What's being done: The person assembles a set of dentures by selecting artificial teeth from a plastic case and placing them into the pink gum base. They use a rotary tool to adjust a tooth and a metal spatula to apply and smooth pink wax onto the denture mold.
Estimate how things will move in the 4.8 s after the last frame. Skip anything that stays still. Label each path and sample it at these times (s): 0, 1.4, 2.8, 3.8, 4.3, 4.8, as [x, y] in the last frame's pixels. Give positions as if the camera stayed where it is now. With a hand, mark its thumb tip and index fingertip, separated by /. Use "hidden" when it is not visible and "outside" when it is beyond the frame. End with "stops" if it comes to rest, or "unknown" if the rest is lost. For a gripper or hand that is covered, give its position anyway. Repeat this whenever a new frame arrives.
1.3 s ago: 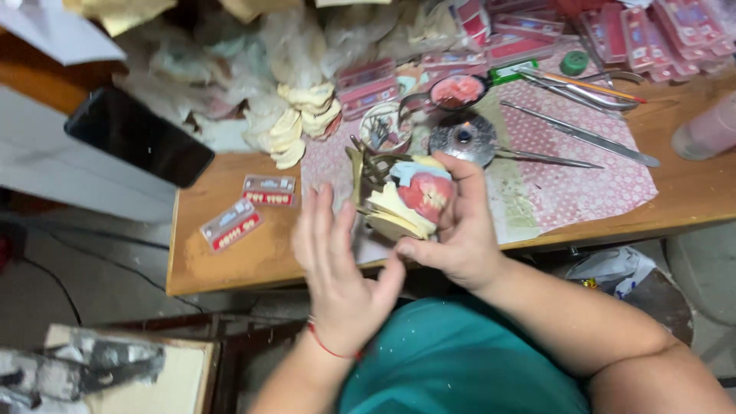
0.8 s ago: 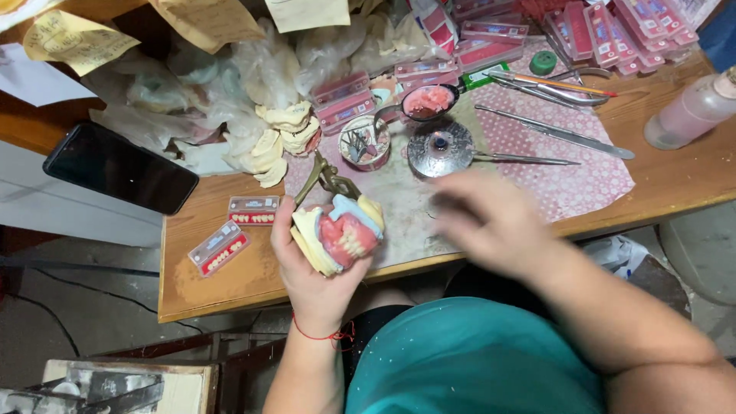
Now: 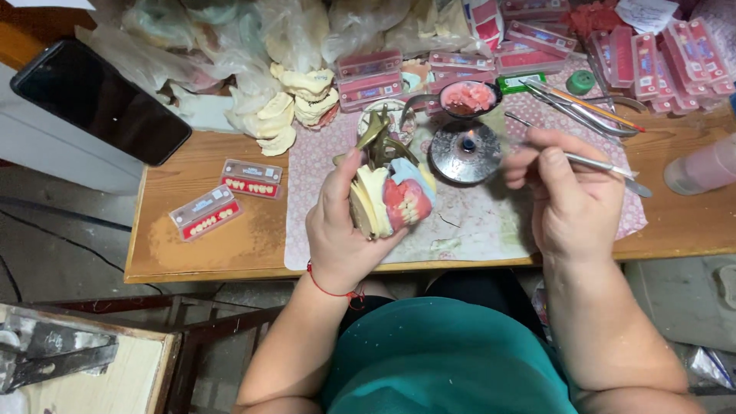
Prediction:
metal wax spatula: [569, 158] [532, 122] [503, 183] [496, 188] [488, 191] [540, 112]
right hand: [544, 150]/[528, 141] [554, 118]/[536, 114] [533, 178]/[511, 175] [521, 175]/[505, 182] [514, 179]/[497, 185] [567, 101]/[550, 106]

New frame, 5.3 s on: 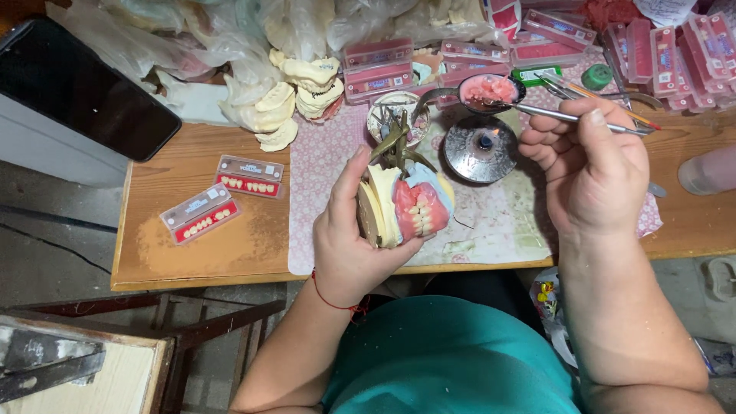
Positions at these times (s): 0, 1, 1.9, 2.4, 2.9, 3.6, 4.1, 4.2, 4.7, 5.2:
metal wax spatula: [566, 117] [562, 138] [533, 182] [569, 113] [569, 115] [575, 126] [558, 120] [557, 117] [561, 112] [563, 136]
right hand: [590, 110]/[568, 109] [590, 135]/[569, 132] [570, 179]/[545, 170] [596, 99]/[573, 103] [599, 107]/[572, 105] [585, 125]/[581, 117] [574, 114]/[552, 106] [577, 112]/[553, 104] [586, 108]/[560, 100] [583, 130]/[555, 127]

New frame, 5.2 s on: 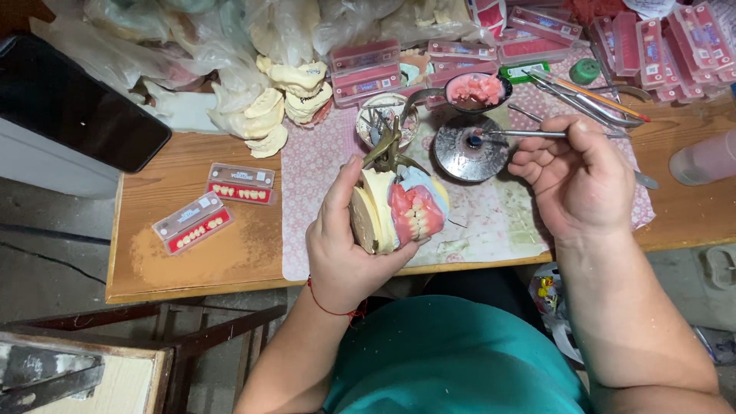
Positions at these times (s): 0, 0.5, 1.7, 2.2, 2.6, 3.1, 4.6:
metal wax spatula: [554, 135] [553, 135] [518, 189] [523, 184] [523, 190] [514, 194] [518, 188]
right hand: [574, 128]/[546, 126] [576, 130]/[551, 126] [550, 186]/[521, 181] [555, 177]/[524, 178] [554, 180]/[525, 183] [547, 183]/[518, 186] [547, 178]/[516, 181]

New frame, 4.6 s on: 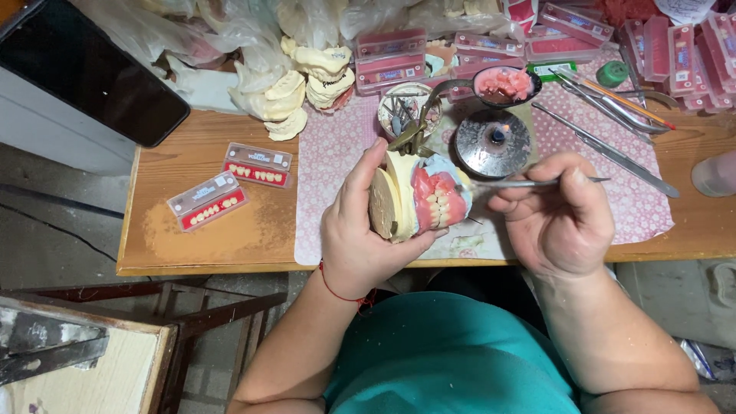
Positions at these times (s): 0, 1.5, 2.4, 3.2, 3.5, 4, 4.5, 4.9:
denture mold on brass articulator: [417, 190] [415, 189] [428, 210] [432, 252] [427, 255] [428, 254] [413, 224] [430, 193]
metal wax spatula: [538, 183] [596, 125] [525, 176] [504, 188] [494, 191] [495, 195] [564, 171] [574, 153]
left hand: [436, 229]/[377, 149] [434, 228]/[372, 145] [453, 270]/[354, 220] [417, 282]/[412, 208] [403, 280]/[401, 218] [409, 282]/[401, 214] [417, 272]/[374, 191] [442, 235]/[401, 178]
right hand: [569, 175]/[537, 176] [604, 119]/[592, 113] [429, 276]/[502, 216] [463, 293]/[503, 236] [462, 289]/[499, 235] [462, 294]/[497, 238] [562, 177]/[550, 140] [586, 141]/[549, 138]

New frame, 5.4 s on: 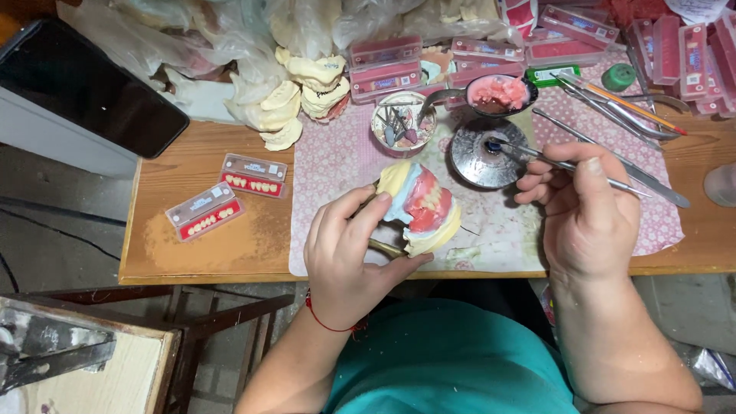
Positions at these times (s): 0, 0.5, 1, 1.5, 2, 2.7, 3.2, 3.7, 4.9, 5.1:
metal wax spatula: [568, 168] [570, 168] [572, 169] [573, 169] [573, 170] [573, 169] [566, 192] [513, 243] [585, 131] [577, 127]
right hand: [588, 157]/[552, 153] [590, 159]/[554, 154] [592, 159]/[557, 155] [593, 159]/[557, 156] [593, 159]/[558, 155] [590, 160]/[557, 156] [585, 192]/[552, 182] [532, 255]/[500, 240] [599, 120]/[574, 116] [591, 118]/[567, 113]

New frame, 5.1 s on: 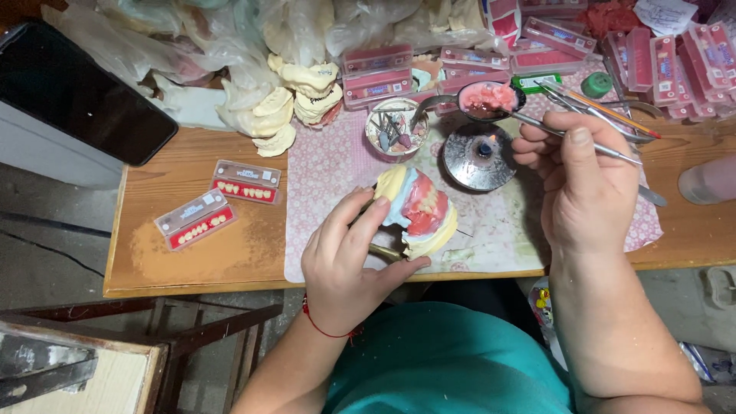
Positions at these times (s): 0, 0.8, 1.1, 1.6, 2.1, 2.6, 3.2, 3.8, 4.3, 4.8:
metal wax spatula: [563, 135] [563, 132] [570, 145] [557, 168] [519, 227] [531, 244] [519, 210] [519, 223] [592, 127] [572, 121]
right hand: [577, 127]/[553, 122] [593, 129]/[562, 121] [593, 140]/[566, 135] [581, 165]/[554, 161] [537, 230]/[510, 222] [539, 250]/[513, 234] [542, 209]/[515, 204] [536, 226]/[512, 219] [612, 116]/[583, 117] [594, 112]/[563, 107]

